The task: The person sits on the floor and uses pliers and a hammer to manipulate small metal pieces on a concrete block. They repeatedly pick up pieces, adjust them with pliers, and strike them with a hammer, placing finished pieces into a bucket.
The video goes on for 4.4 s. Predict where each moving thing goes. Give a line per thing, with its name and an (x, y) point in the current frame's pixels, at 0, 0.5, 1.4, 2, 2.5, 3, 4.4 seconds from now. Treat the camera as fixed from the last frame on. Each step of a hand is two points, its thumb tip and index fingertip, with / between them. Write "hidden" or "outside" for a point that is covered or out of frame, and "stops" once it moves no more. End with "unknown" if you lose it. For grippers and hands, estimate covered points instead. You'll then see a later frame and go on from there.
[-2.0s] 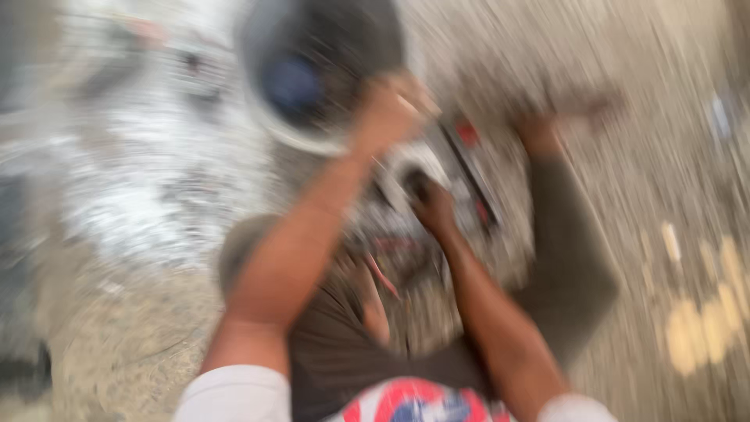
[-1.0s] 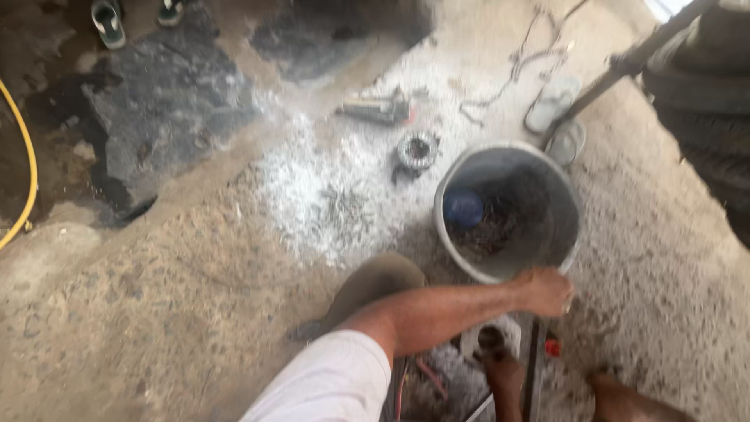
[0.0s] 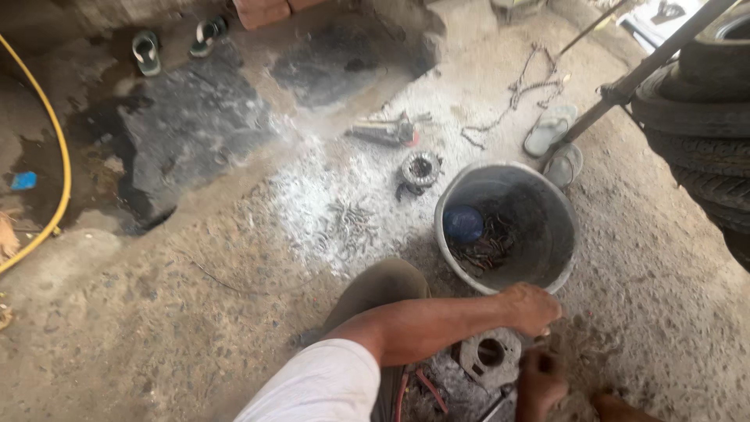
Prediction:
small bent metal piece: (547, 331) (360, 174) (527, 296) (528, 311) (538, 322) (550, 335) (524, 331)
left hand: (542, 335)/(537, 323) (369, 170)/(371, 169) (530, 301)/(534, 288) (524, 315)/(516, 306) (524, 315)/(520, 307) (549, 342)/(562, 336) (535, 324)/(524, 330)
right hand: (533, 339)/(533, 343) (482, 339)/(495, 344) (498, 345)/(503, 352) (497, 346)/(500, 351) (506, 337)/(513, 362) (549, 338)/(558, 347) (525, 338)/(534, 342)

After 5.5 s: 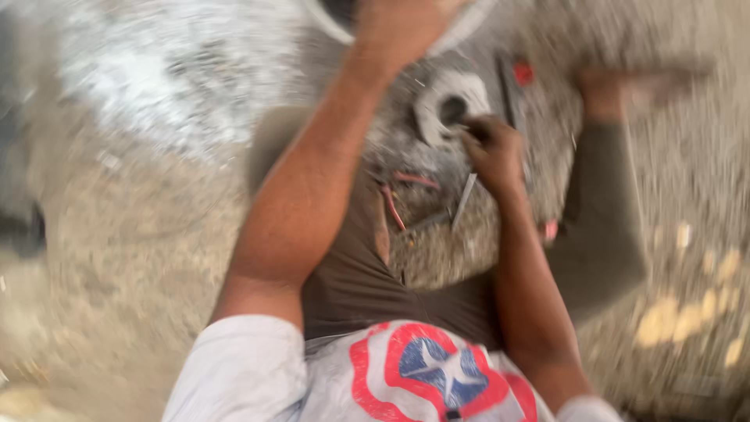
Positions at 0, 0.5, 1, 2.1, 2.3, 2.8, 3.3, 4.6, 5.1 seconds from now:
short grey metal rod piece: hidden hidden hidden (233, 87) (238, 86) (208, 79) (449, 30) (508, 94) (485, 101)
right hand: (471, 131)/(475, 121) (509, 178)/(505, 169) (489, 172)/(492, 167) (488, 172)/(491, 167) (490, 173)/(493, 168) (486, 164)/(488, 158) (499, 101)/(515, 68) (491, 94)/(502, 83) (461, 111)/(468, 114)

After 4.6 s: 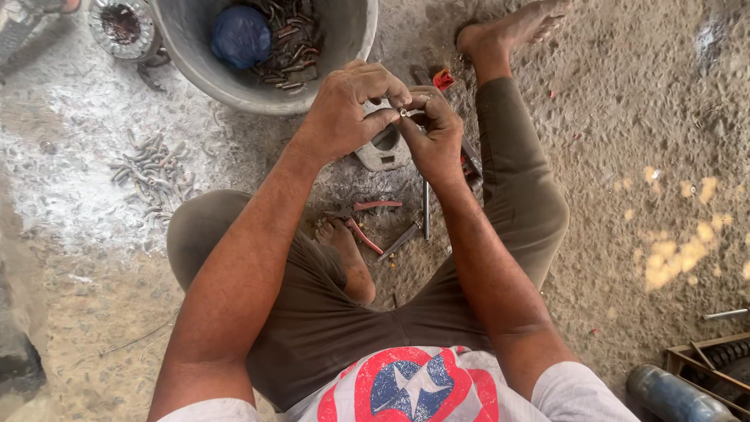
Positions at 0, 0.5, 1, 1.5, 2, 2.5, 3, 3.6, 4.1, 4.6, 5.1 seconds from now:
metal-handled hammer: (427, 199) (427, 199) (427, 199) (427, 199) (427, 168) (429, 139) (389, 130) (392, 127) (384, 128) (384, 135) (378, 134)
short grey metal rod piece: (404, 113) (395, 122) (388, 128) (363, 97) (356, 126) (356, 124) (357, 127) (356, 126) (355, 126) stops
right hand: (393, 116)/(398, 103) (388, 132)/(395, 134) (394, 132)/(403, 132) (410, 128)/(417, 125) (416, 172)/(426, 168) (424, 131)/(420, 151) (384, 130)/(379, 143) (386, 127)/(379, 128) (377, 129)/(375, 140) (374, 131)/(376, 153) (374, 137)/(371, 149)

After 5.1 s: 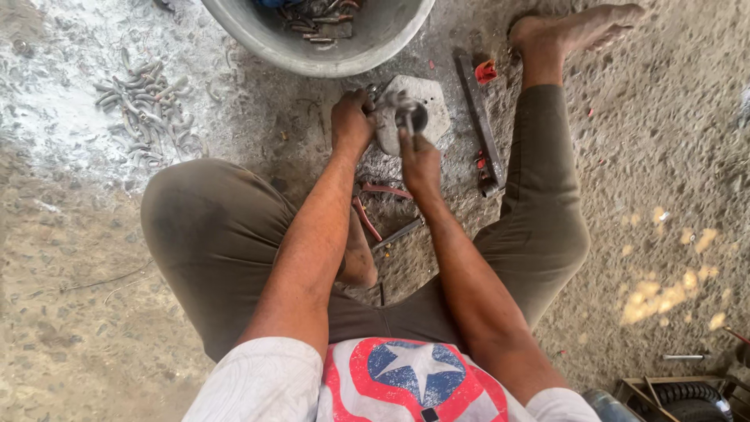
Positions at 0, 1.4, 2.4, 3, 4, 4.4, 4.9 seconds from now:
metal-handled hammer: (408, 124) (405, 130) (398, 133) (398, 181) (395, 187) stops
short grey metal rod piece: (376, 107) (377, 108) (378, 110) hidden (414, 130) (395, 124) (403, 125)
left hand: (374, 105)/(372, 99) (370, 107)/(371, 101) (375, 97)/(374, 95) (363, 85)/(361, 75) (416, 129)/(394, 124) (362, 97)/(358, 83) (365, 90)/(367, 83)
right hand: (400, 124)/(394, 136) (395, 123)/(391, 137) (383, 126)/(387, 146) (380, 192)/(395, 189) (422, 109)/(426, 106) (392, 118)/(402, 116) (398, 110)/(410, 113)

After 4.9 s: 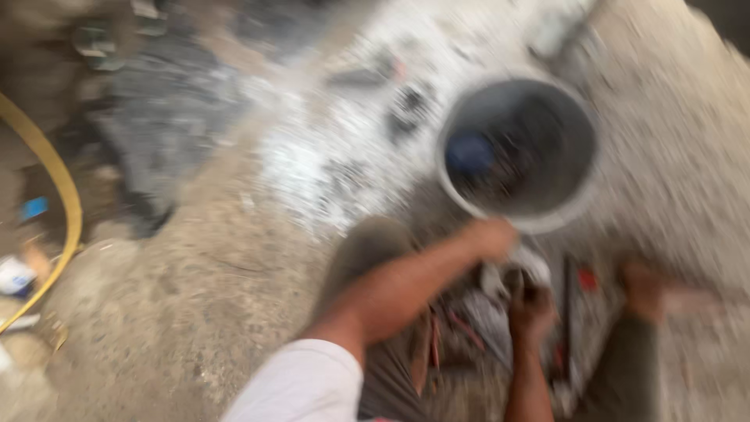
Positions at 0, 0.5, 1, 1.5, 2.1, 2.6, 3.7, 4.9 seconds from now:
short grey metal rod piece: (514, 289) (519, 294) (516, 303) (532, 289) (531, 282) (519, 281) (528, 287) (532, 284)
left hand: (499, 250)/(500, 246) (495, 265)/(498, 247) (488, 271)/(492, 254) (488, 274)/(490, 259) (524, 286)/(533, 281) (515, 289)/(516, 277) (496, 279)/(502, 263) (526, 287)/(534, 278)
right hand: (516, 275)/(524, 283) (514, 297)/(521, 299) (519, 294)/(524, 297) (526, 294)/(533, 295) (527, 286)/(533, 290) (527, 286)/(534, 288) (523, 290)/(530, 295) (520, 284)/(528, 289)

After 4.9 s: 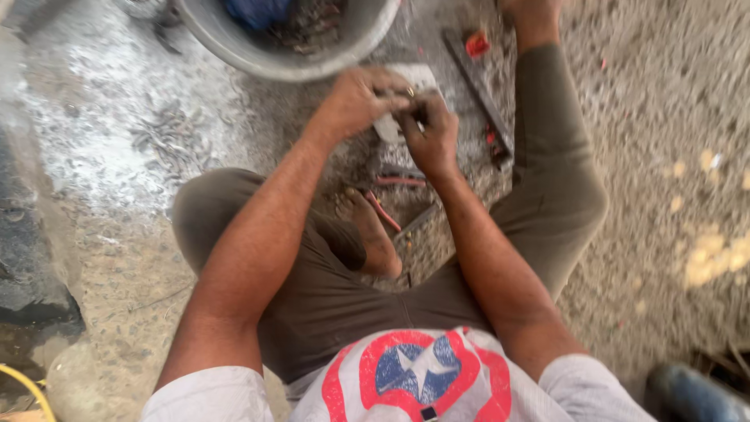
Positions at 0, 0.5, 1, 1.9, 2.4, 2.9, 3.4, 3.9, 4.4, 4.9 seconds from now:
short grey metal rod piece: (408, 98) (398, 99) (402, 98) (410, 96) (412, 117) (412, 105) (408, 90) (408, 108) (409, 123) (409, 116)
left hand: (404, 107)/(406, 91) (403, 111)/(405, 93) (379, 93)/(371, 79) (400, 106)/(398, 89) (380, 93)/(374, 44) (377, 104)/(370, 97) (402, 97)/(405, 82) (380, 90)/(379, 46) (378, 91)/(369, 74) (372, 95)/(365, 85)
right hand: (398, 107)/(408, 107) (407, 103)/(414, 98) (404, 122)/(412, 119) (416, 103)/(424, 94) (410, 113)/(414, 114) (411, 114)/(418, 113) (417, 99)/(425, 92) (413, 110)/(415, 109) (411, 118)/(416, 117) (407, 117)/(412, 117)

